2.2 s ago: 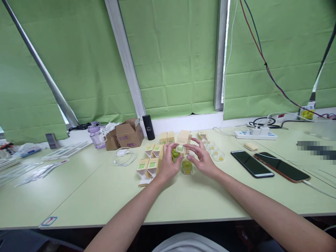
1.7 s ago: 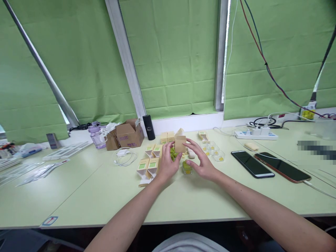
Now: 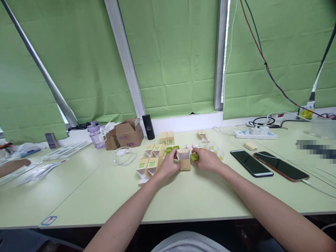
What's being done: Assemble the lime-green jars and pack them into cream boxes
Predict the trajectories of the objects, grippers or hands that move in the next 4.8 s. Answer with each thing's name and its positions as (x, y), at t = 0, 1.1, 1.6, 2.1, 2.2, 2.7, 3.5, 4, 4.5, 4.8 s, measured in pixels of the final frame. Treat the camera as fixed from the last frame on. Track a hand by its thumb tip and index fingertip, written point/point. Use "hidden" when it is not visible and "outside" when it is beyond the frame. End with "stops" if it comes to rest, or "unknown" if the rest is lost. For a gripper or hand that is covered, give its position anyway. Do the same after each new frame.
lime-green jar with clear cover: (194, 157) (195, 156) (195, 154) (193, 142) (190, 144) (187, 149) (187, 153) (186, 156) (186, 158) (186, 159)
left hand: (181, 165)/(182, 155) (179, 152)/(182, 152) (176, 158)/(180, 147) (177, 160)/(181, 148) stops
right hand: (197, 162)/(194, 155) (197, 162)/(194, 156) (197, 159)/(196, 155) (192, 147)/(192, 138) (191, 148)/(191, 138) (189, 153)/(188, 141) (190, 157)/(186, 148) (189, 160)/(186, 154) (188, 161)/(186, 157) (189, 156)/(187, 159)

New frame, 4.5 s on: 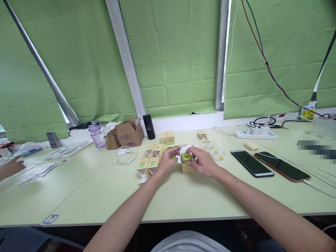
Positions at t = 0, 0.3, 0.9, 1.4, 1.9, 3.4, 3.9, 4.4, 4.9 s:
left hand: (177, 160)/(181, 148) (178, 160)/(182, 148) (178, 160)/(182, 148) (178, 158)/(182, 149) (179, 157)/(182, 149) (185, 157)/(181, 148) stops
right hand: (188, 161)/(187, 157) (189, 156)/(187, 158) (187, 156)/(186, 159) (187, 157)/(186, 160) (192, 154)/(188, 154) (189, 155)/(190, 150) (187, 156)/(189, 151) stops

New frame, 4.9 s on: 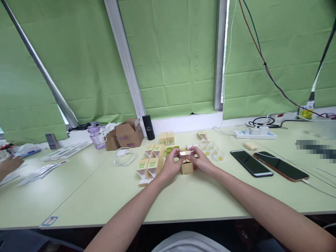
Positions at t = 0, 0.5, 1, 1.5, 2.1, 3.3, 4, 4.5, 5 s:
left hand: (184, 157)/(183, 154) (184, 157)/(184, 156) (183, 159)/(183, 156) (182, 153)/(184, 154) (184, 157)/(184, 154) (185, 160)/(185, 154) (185, 159)/(184, 154) (179, 164)/(184, 152) (175, 163)/(180, 152)
right hand: (186, 157)/(188, 153) (190, 153)/(189, 152) (189, 157)/(190, 155) (189, 160)/(190, 158) (190, 162)/(190, 160) (190, 163)/(190, 163) (191, 163)/(190, 159) (195, 160)/(190, 154) (193, 162)/(188, 152)

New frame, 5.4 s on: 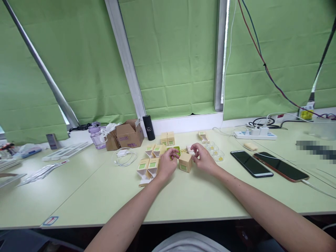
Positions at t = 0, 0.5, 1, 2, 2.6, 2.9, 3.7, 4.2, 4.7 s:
cream cardboard box: (185, 162) (186, 162) (187, 163) (180, 137) hidden hidden (176, 136) stops
left hand: (174, 160)/(178, 153) (173, 156)/(177, 153) (188, 166)/(190, 154) (179, 138)/(181, 133) (181, 142)/(183, 137) (185, 147)/(185, 142) (185, 145)/(182, 136) (186, 144)/(181, 133) (186, 139)/(181, 131)
right hand: (195, 158)/(191, 151) (195, 154)/(193, 150) (196, 153)/(195, 149) (192, 156)/(189, 152) (190, 161)/(185, 157) (190, 162)/(185, 158) (187, 168)/(183, 167) stops

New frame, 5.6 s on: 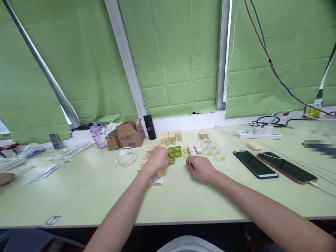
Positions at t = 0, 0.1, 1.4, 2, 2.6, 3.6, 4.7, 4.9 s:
lime-green jar shell: (172, 160) (172, 160) (185, 157) (185, 153) stops
left hand: (169, 159)/(171, 159) (170, 161)/(171, 161) (181, 162)/(184, 165) (179, 159)/(182, 147) (180, 156)/(183, 146) (181, 155)/(184, 147) (180, 153)/(182, 154) (180, 153)/(182, 155)
right hand: (192, 166)/(189, 167) (192, 166)/(190, 167) (187, 162)/(186, 154) (189, 158)/(188, 147) (189, 157)/(189, 145) (188, 156)/(189, 146) (188, 158)/(187, 149) (187, 156)/(188, 149)

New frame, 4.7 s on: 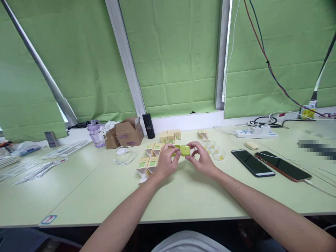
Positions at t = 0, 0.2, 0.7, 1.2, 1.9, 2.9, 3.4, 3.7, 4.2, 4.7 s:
left hand: (180, 151)/(181, 153) (179, 151)/(181, 154) (181, 154)/(182, 154) (182, 156)/(185, 146) (180, 154)/(178, 144) (180, 154)/(176, 145) (178, 154)/(176, 144) (178, 155)/(177, 145) stops
right hand: (187, 156)/(187, 147) (187, 155)/(188, 147) (188, 154)/(188, 147) (186, 154)/(185, 148) (188, 158)/(182, 156) (189, 160)/(183, 161) (188, 152)/(185, 151) (189, 149)/(187, 148) (192, 145)/(192, 149) (192, 144)/(193, 150)

